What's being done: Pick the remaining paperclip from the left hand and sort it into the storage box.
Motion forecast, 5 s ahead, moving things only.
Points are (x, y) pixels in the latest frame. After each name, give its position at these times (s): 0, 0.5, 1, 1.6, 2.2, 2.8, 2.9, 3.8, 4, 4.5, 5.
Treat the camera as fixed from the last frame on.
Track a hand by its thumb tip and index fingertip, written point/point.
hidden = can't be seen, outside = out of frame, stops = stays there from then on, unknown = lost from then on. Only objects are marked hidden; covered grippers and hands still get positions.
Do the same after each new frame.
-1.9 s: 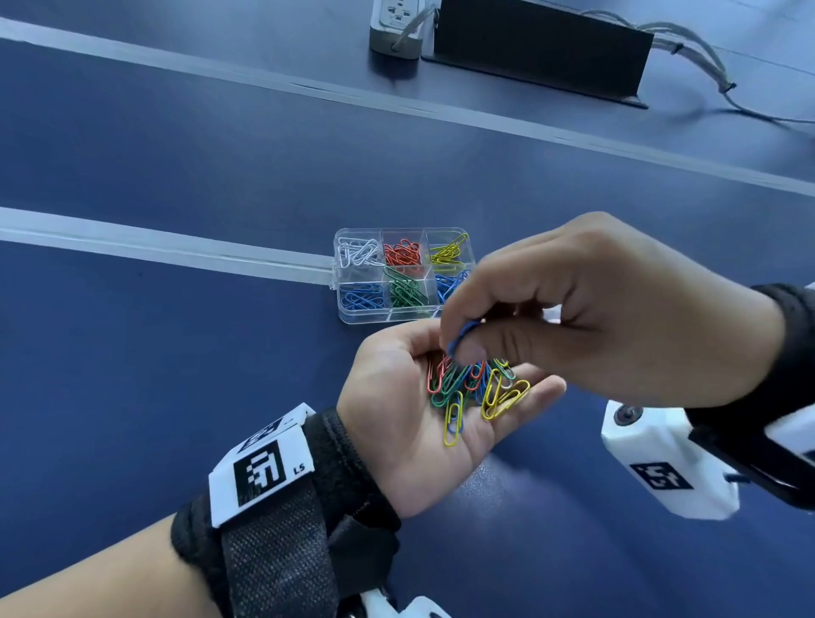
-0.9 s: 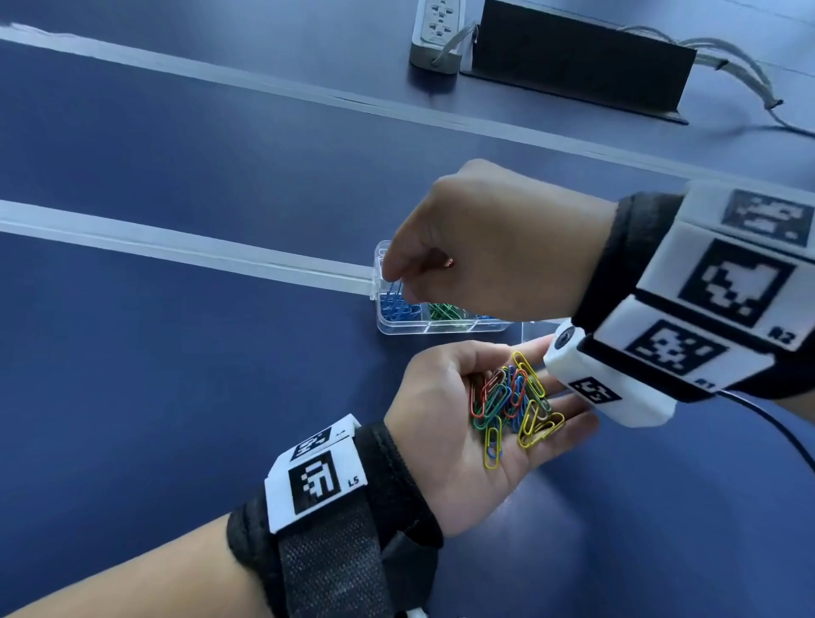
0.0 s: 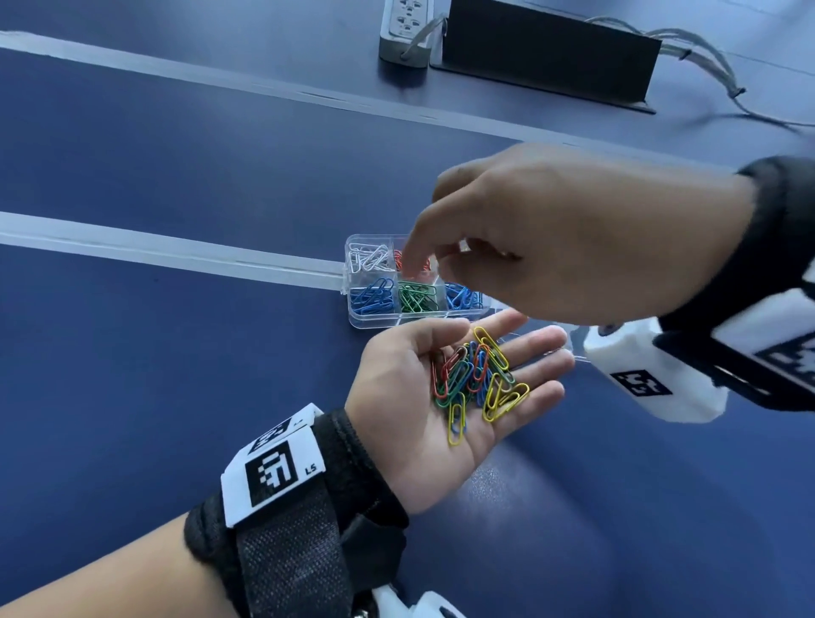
left hand: (479, 325)/(542, 323) (463, 333)/(485, 339) (453, 336)/(536, 299) (459, 334)/(541, 290) (458, 333)/(548, 296) (466, 336)/(543, 302) (467, 327)/(531, 304) (471, 330)/(507, 318) (477, 329)/(502, 336) (489, 334)/(536, 318) (482, 328)/(536, 320)
right hand: (435, 253)/(388, 278) (469, 389)/(454, 389) (511, 341)/(496, 340) (501, 350)/(472, 338) (511, 365)/(508, 353) (547, 264)/(543, 249) (470, 341)/(464, 346) (470, 417)/(469, 397) (483, 417)/(467, 397) (464, 289)/(474, 299) (407, 266)/(392, 271)

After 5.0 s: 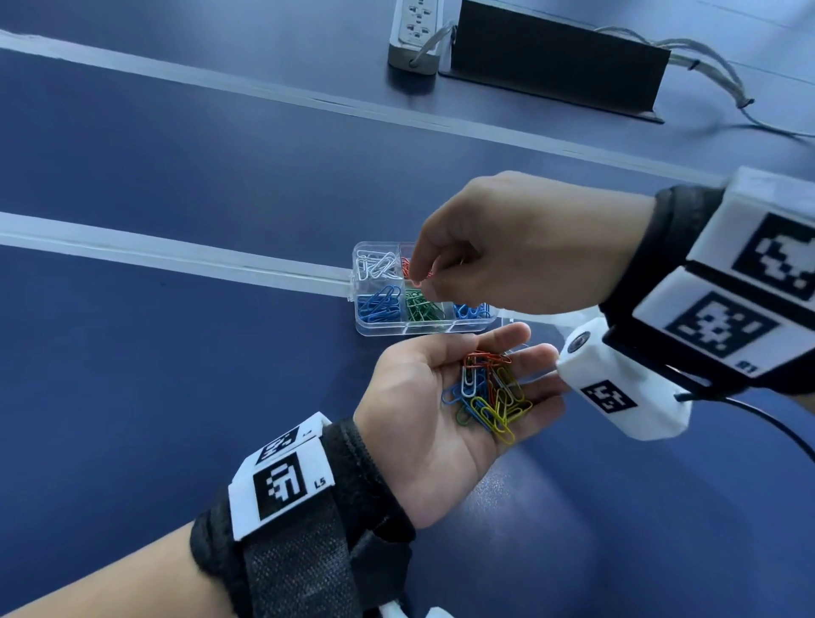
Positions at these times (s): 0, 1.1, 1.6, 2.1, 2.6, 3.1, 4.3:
bunch of colored paperclips: (488, 394) (485, 386) (481, 379) (478, 380) (481, 381) (477, 376) (482, 374)
left hand: (489, 339)/(544, 332) (480, 325)/(545, 322) (476, 322)/(549, 311) (475, 322)/(548, 313) (479, 326)/(546, 315) (480, 325)/(539, 304) (474, 317)/(545, 310)
right hand: (415, 275)/(400, 279) (490, 349)/(473, 348) (548, 277)/(530, 288) (475, 363)/(478, 355) (465, 254)/(483, 270) (411, 239)/(413, 249) (502, 357)/(476, 352)

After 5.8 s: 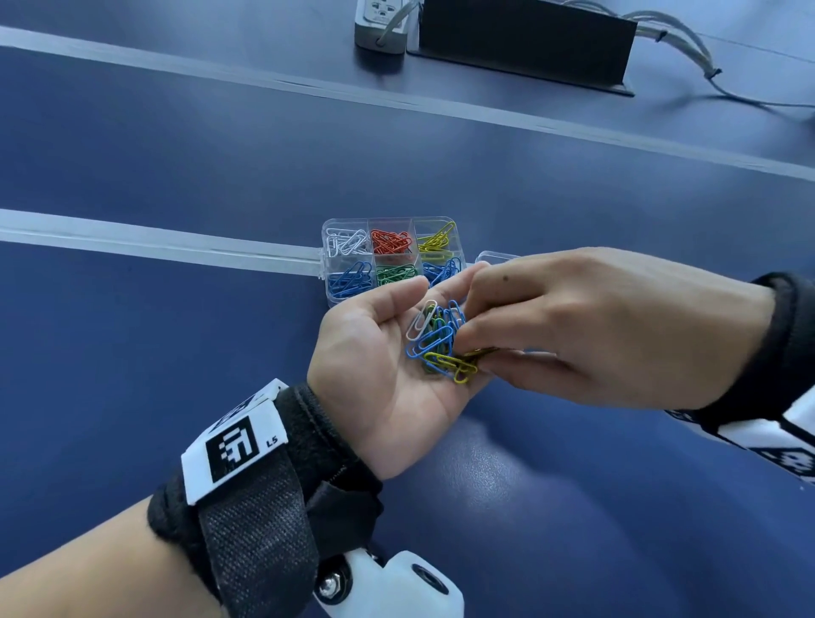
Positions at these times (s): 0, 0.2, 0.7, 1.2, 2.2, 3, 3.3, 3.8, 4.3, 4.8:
left hand: (426, 288)/(498, 268) (429, 288)/(502, 267) (441, 287)/(508, 265) (439, 284)/(504, 266) (437, 286)/(507, 272) (436, 281)/(509, 269) (436, 281)/(511, 271) (436, 281)/(508, 271) (429, 275)/(495, 265) (423, 269)/(499, 258)
right hand: (486, 366)/(470, 357) (476, 339)/(465, 341) (498, 263)/(472, 268) (498, 153)/(533, 221) (447, 206)/(477, 224) (459, 200)/(420, 226) (457, 202)/(413, 228) (458, 200)/(417, 226) (454, 323)/(433, 311) (463, 318)/(434, 308)

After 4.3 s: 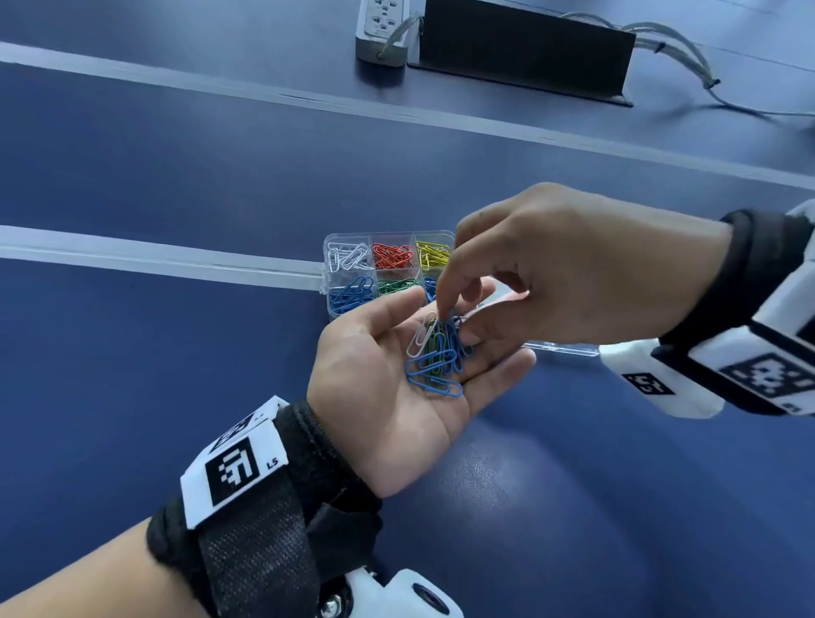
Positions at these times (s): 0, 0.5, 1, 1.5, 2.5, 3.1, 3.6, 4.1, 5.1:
bunch of colored paperclips: (437, 357) (434, 350) (431, 351) (431, 350) (430, 349) (455, 381) (452, 377) (449, 373) (452, 387)
left hand: (430, 292)/(496, 283) (425, 287)/(501, 275) (419, 286)/(506, 279) (414, 289)/(497, 275) (431, 299)/(498, 276) (471, 336)/(527, 322) (463, 325)/(524, 324) (451, 316)/(519, 311) (413, 283)/(524, 313)
right hand: (455, 341)/(434, 328) (464, 337)/(435, 325) (472, 347)/(441, 353) (477, 349)/(460, 347) (451, 388)/(442, 391) (440, 266)/(430, 268) (458, 267)/(420, 291) (489, 255)/(449, 276) (447, 358)/(435, 369)

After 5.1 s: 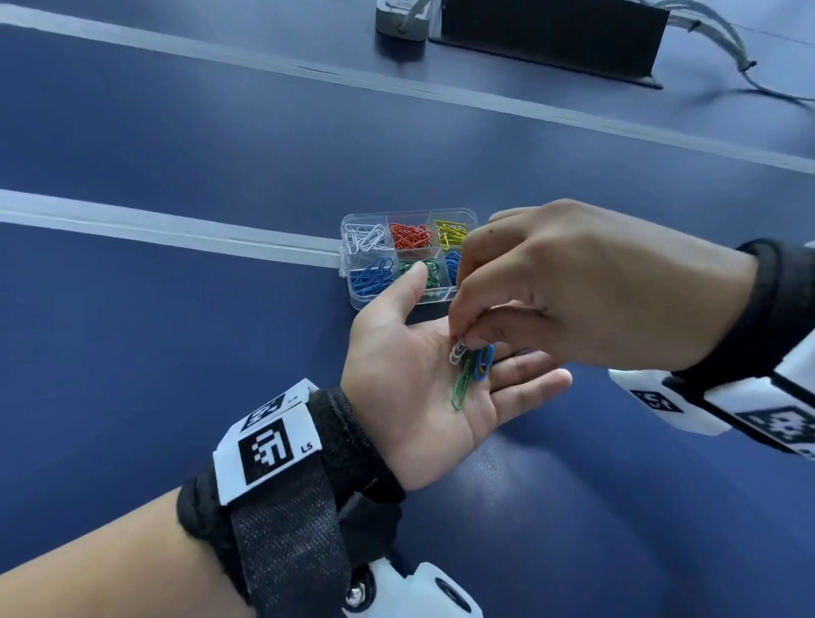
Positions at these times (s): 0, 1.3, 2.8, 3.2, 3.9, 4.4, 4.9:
bunch of colored paperclips: (470, 368) (464, 355) (462, 352) (463, 354) (456, 356) stops
left hand: (433, 262)/(548, 296) (458, 298)/(537, 293) (477, 291)/(539, 277) (509, 300)/(540, 290) (484, 300)/(552, 298) (486, 305)/(555, 301) (478, 306)/(555, 305)
right hand: (467, 337)/(454, 349) (410, 204)/(389, 228) (497, 328)/(482, 334) (514, 318)/(506, 327) (467, 245)/(474, 255) (479, 241)/(443, 264) (458, 295)/(441, 302)

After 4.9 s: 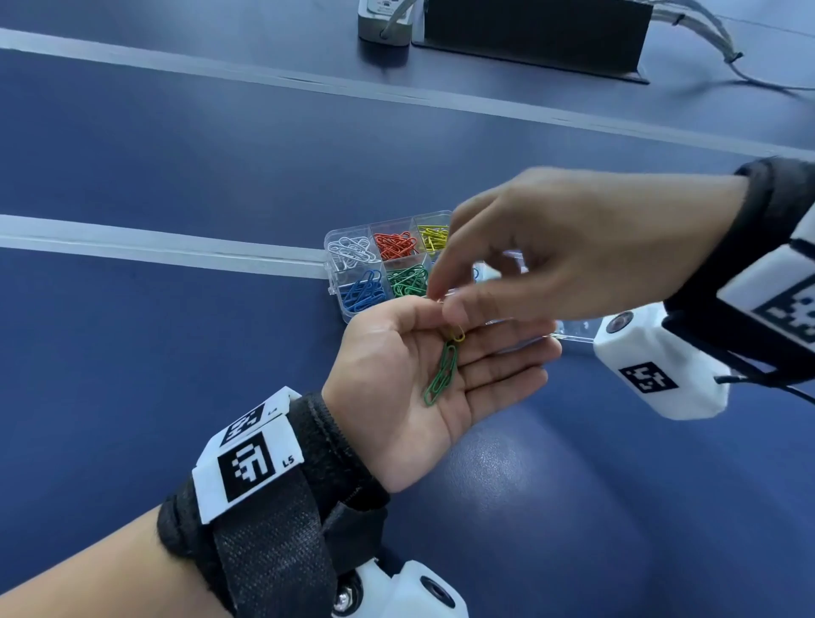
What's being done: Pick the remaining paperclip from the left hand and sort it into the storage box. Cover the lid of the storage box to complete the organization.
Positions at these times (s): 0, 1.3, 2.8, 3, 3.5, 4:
clear plastic lid: (553, 303) (553, 303) (553, 303) (553, 303) (580, 310) (407, 256)
left hand: (463, 313)/(539, 310) (439, 295)/(528, 291) (492, 328)/(524, 328) (495, 304)/(522, 300) (408, 331)/(345, 224) (399, 331)/(345, 259)
right hand: (440, 305)/(426, 311) (431, 277)/(418, 268) (425, 223)/(420, 237) (487, 244)/(472, 240) (567, 352)/(546, 291) (432, 298)/(390, 250)

